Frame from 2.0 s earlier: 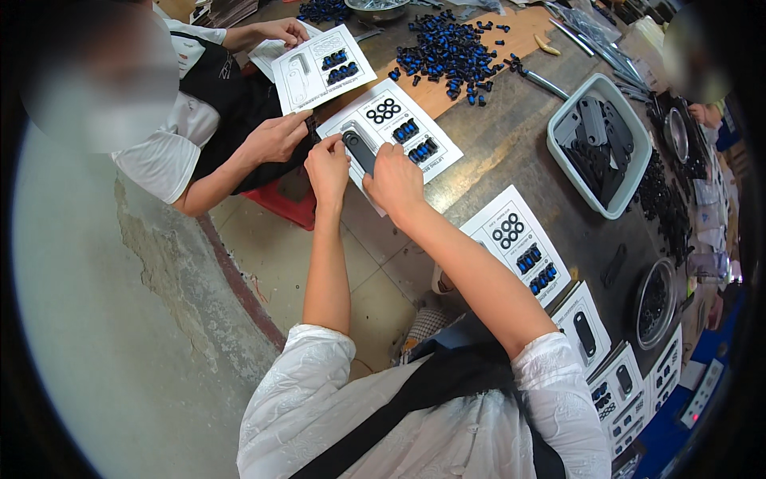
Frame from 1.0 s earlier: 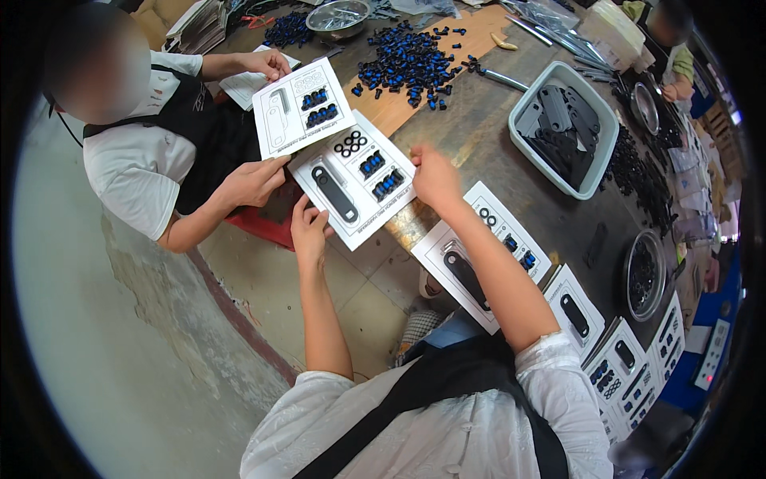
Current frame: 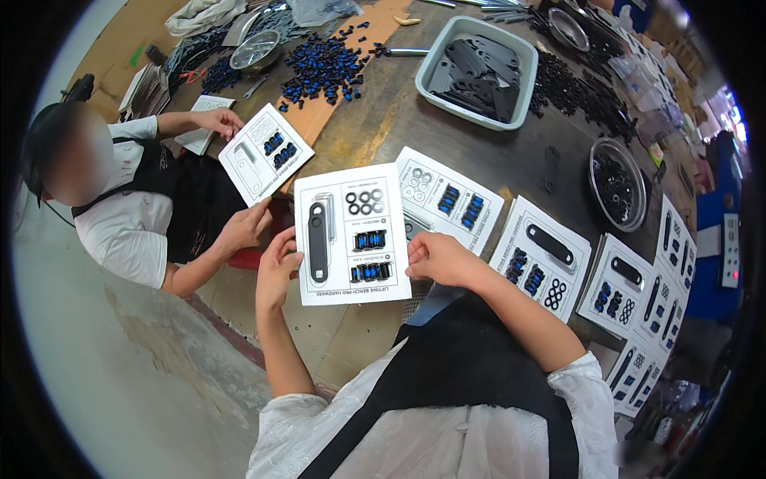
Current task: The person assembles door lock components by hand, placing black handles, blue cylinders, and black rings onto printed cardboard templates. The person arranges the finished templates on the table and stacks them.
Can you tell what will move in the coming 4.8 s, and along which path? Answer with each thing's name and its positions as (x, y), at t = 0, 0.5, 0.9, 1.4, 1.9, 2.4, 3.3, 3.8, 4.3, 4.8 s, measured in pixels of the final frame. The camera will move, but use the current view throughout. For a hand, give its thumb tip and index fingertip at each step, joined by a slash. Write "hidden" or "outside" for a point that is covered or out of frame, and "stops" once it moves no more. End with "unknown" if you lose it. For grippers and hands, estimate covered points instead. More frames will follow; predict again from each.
white cardboard template with lock parts: (352, 235) (413, 217) (418, 210) (426, 217) stops
handful of black rings: hidden hidden hidden hidden hidden hidden hidden (613, 182) (376, 112) (304, 138)
left hand: (302, 256)/(299, 229) (371, 183)/(390, 168) (407, 162)/(431, 160) (433, 168)/(452, 172) (438, 169)/(455, 173) (436, 166)/(455, 170) (420, 132)/(432, 123) (310, 197)/(316, 186) (285, 230)/(286, 220) (273, 251)/(276, 244)
right hand: (409, 273)/(409, 261) (410, 275)/(401, 274) (386, 258)/(377, 264) (379, 246)/(372, 254) (386, 247)/(383, 254) (388, 252)/(375, 245) (610, 196)/(620, 178) (612, 185)/(615, 182) (379, 110)/(379, 105) (303, 132)/(303, 127)

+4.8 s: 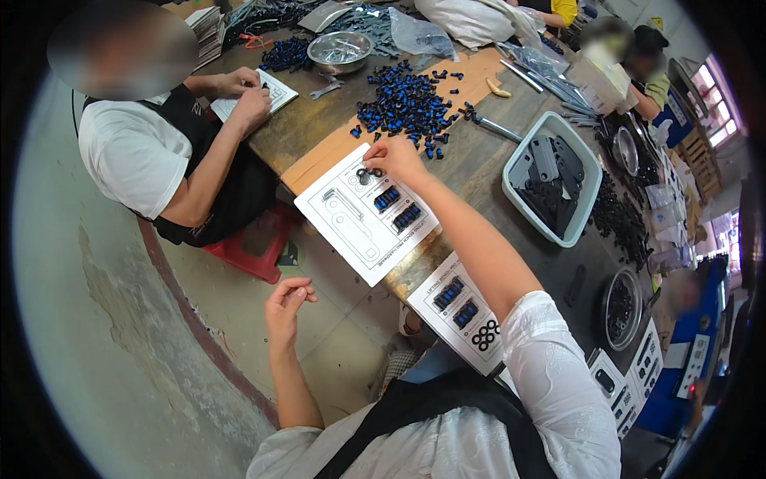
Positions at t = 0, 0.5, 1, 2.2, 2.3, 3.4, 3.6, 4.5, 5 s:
handful of black rings: (369, 174) (360, 176) (363, 175) (395, 207) stops
large gray perforated metal sheet: hidden hidden hidden (654, 444) (654, 444) (636, 441) (635, 438) (635, 440) (635, 434)
left hand: (303, 289)/(307, 282) (356, 192)/(361, 183) (346, 185)/(352, 177) (542, 265)/(551, 271) (550, 269)/(556, 276) (568, 274)/(574, 268) (606, 278)/(602, 277) (476, 226)/(481, 214) (458, 221)/(461, 209)
right hand: (369, 166)/(369, 160) (407, 127)/(399, 122) (369, 162)/(370, 156) (640, 463)/(649, 469) outside outside outside outside outside

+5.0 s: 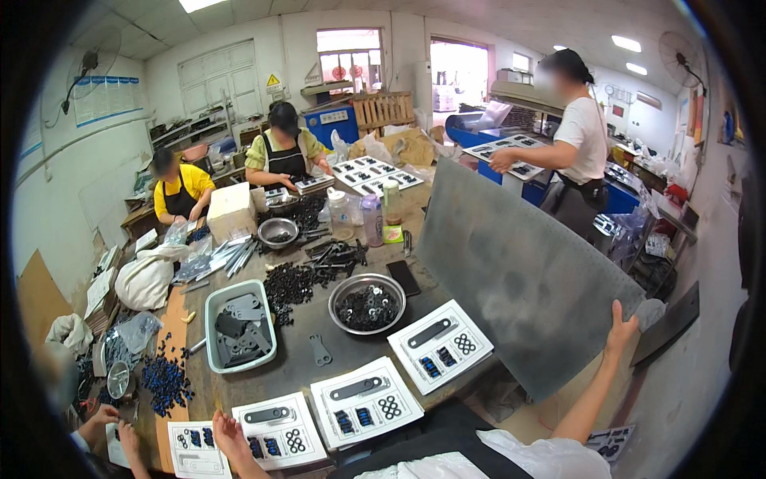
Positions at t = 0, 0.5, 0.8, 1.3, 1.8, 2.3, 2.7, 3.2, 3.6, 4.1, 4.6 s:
large gray perforated metal sheet: (521, 278) (523, 287) (507, 313) (509, 309) (517, 299) stops
white cardboard template with lock parts: (439, 345) (439, 345) (439, 345) (439, 345) (439, 345) (434, 347) (441, 344) (481, 319) (502, 309) (511, 311) (512, 307)
left hand: (217, 416)/(217, 408) (240, 386)/(240, 378) (236, 395)/(234, 387) (282, 378)/(280, 370) (391, 372)/(381, 362) (397, 379)/(385, 366) (408, 381)/(390, 362) (442, 338)/(435, 318) (463, 311)/(469, 297) (474, 301)/(480, 295) (454, 299)/(459, 292)
right hand: (619, 300)/(620, 299) (619, 303)/(620, 305) (597, 328)/(592, 334) (595, 319)/(590, 325) (493, 325)/(489, 315) (474, 332)/(471, 324) (478, 331)/(474, 323) (519, 319)/(517, 311) (535, 328)/(537, 319) (535, 342)/(539, 331) (520, 350)/(536, 322)

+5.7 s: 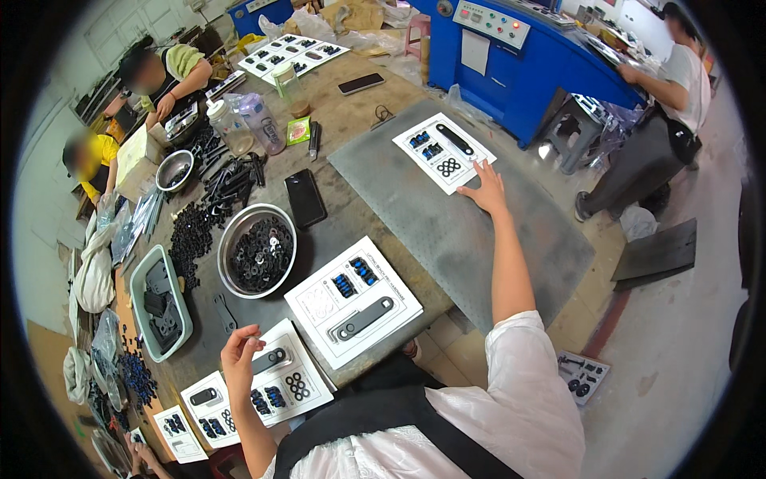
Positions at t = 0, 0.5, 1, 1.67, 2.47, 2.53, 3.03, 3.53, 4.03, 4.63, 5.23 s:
white cardboard template with lock parts: (353, 301) (353, 301) (353, 301) (353, 301) (351, 302) (356, 300) (398, 234) (399, 208) (399, 202) (382, 178) (381, 168)
left hand: (254, 338)/(256, 329) (258, 329)/(261, 320) (267, 323)/(270, 313) (290, 327)/(284, 311) (313, 331)/(293, 307) (313, 329)/(295, 303) (344, 227)/(347, 200) (357, 182)/(370, 168) (352, 176)/(361, 163) (356, 182)/(342, 176) (357, 175)/(345, 165)

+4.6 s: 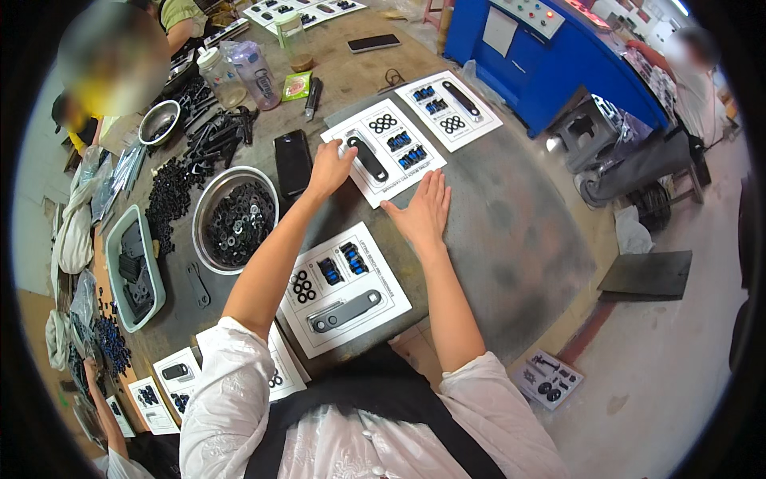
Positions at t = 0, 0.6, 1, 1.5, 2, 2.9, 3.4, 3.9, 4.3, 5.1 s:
white cardboard template with lock parts: (340, 289) (340, 289) (340, 289) (340, 289) (340, 289) (340, 289) (340, 289) (340, 289) (348, 286) (465, 257)
left hand: (353, 149)/(338, 141) (355, 141)/(342, 129) (352, 146)/(338, 130) (337, 139)/(325, 122) (344, 146)/(335, 126) (354, 161)/(337, 139) (356, 167)/(345, 136) (285, 328)/(280, 314) (302, 322)/(296, 307) (409, 236)/(405, 222)
right hand: (386, 202)/(436, 172) (396, 180)/(435, 161) (400, 181)/(429, 161) (405, 182)/(431, 163) (404, 185)/(433, 165) (402, 180)/(429, 160) (403, 176)/(430, 156) (395, 295)/(404, 266) (415, 267)/(412, 258) (499, 309)/(504, 294)

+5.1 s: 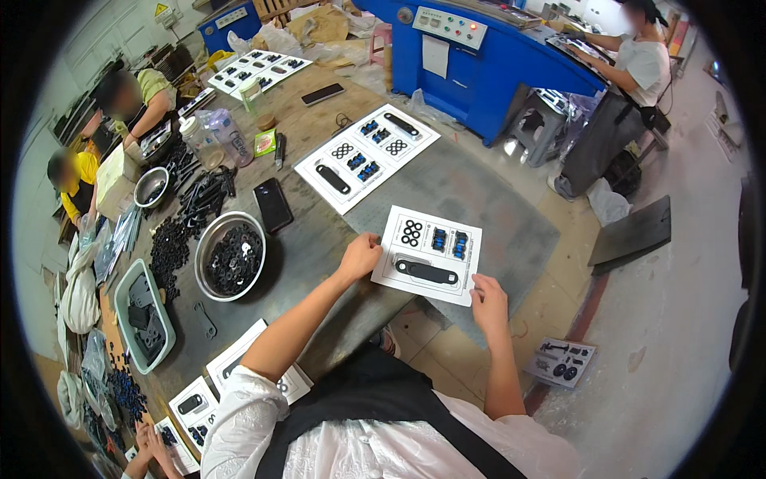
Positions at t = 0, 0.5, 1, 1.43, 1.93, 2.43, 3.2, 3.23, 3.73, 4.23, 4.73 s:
white cardboard template with lock parts: (429, 254) (453, 251) (456, 221) (455, 189) (448, 177) stops
white cardboard template with lock parts: (245, 359) (245, 359) (245, 359) (245, 359) (245, 359) (245, 359) (245, 359) (245, 359) (258, 376) (261, 372) (353, 319)
left hand: (377, 247)/(373, 238) (410, 227)/(409, 215) (416, 229)/(414, 213) (424, 214)/(416, 187) (424, 209)/(414, 180) unknown
right hand: (471, 292)/(473, 278) (465, 312)/(481, 288) (461, 280)/(484, 256) (468, 242)/(491, 214) (472, 229)/(489, 199) (471, 228)/(488, 199) (493, 211)/(504, 193) (488, 214)/(496, 196) (305, 365)/(293, 350) (304, 368)/(293, 348) (413, 338)/(412, 313)

